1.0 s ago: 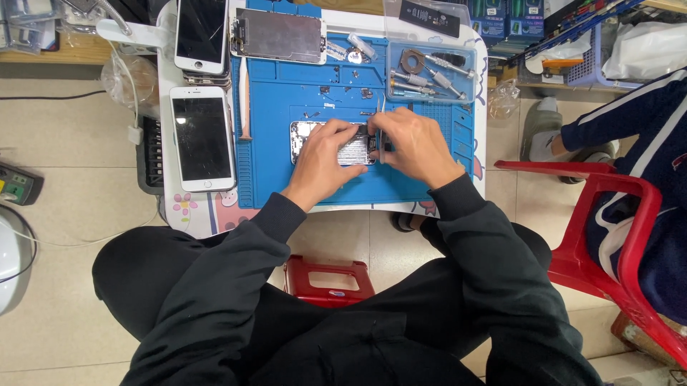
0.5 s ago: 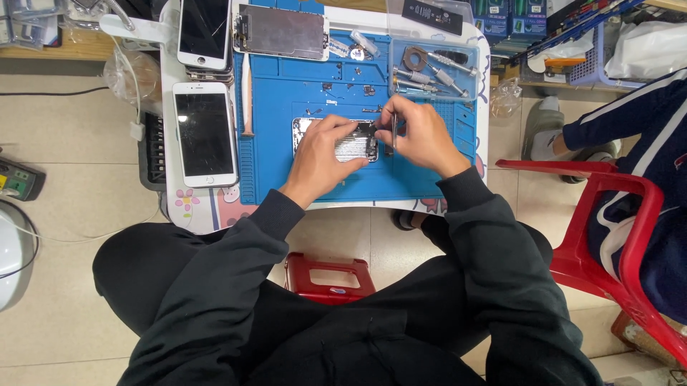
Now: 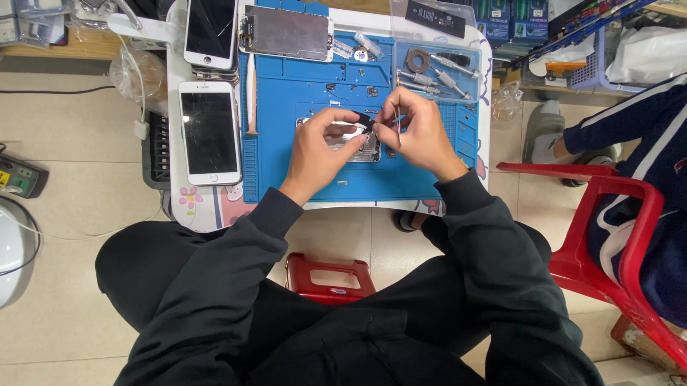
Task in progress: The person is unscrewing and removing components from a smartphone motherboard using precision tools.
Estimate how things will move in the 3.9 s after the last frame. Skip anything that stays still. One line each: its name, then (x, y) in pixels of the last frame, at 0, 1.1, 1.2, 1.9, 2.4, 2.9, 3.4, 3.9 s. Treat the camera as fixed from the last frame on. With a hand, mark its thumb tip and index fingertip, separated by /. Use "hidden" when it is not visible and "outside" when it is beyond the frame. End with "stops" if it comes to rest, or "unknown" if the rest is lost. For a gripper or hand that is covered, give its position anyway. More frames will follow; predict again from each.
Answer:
black flex cable component: (365, 121) (331, 137) (338, 126) (284, 30) stops
metal tweezers: (398, 121) (383, 153) (389, 148) (318, 38) (412, 97) (470, 116) (486, 104) (460, 107)
left hand: (364, 140)/(360, 118) (340, 140)/(332, 116) (338, 139)/(330, 117) (323, 162)/(321, 148) (337, 148)/(339, 152) (374, 168)/(355, 187) (299, 119)/(280, 155) (301, 116)/(289, 158)
right hand: (373, 127)/(388, 120) (349, 157)/(364, 146) (353, 148)/(368, 138) (297, 42)/(307, 35) (397, 82)/(393, 76) (454, 134)/(442, 124) (481, 123)/(469, 107) (448, 133)/(447, 137)

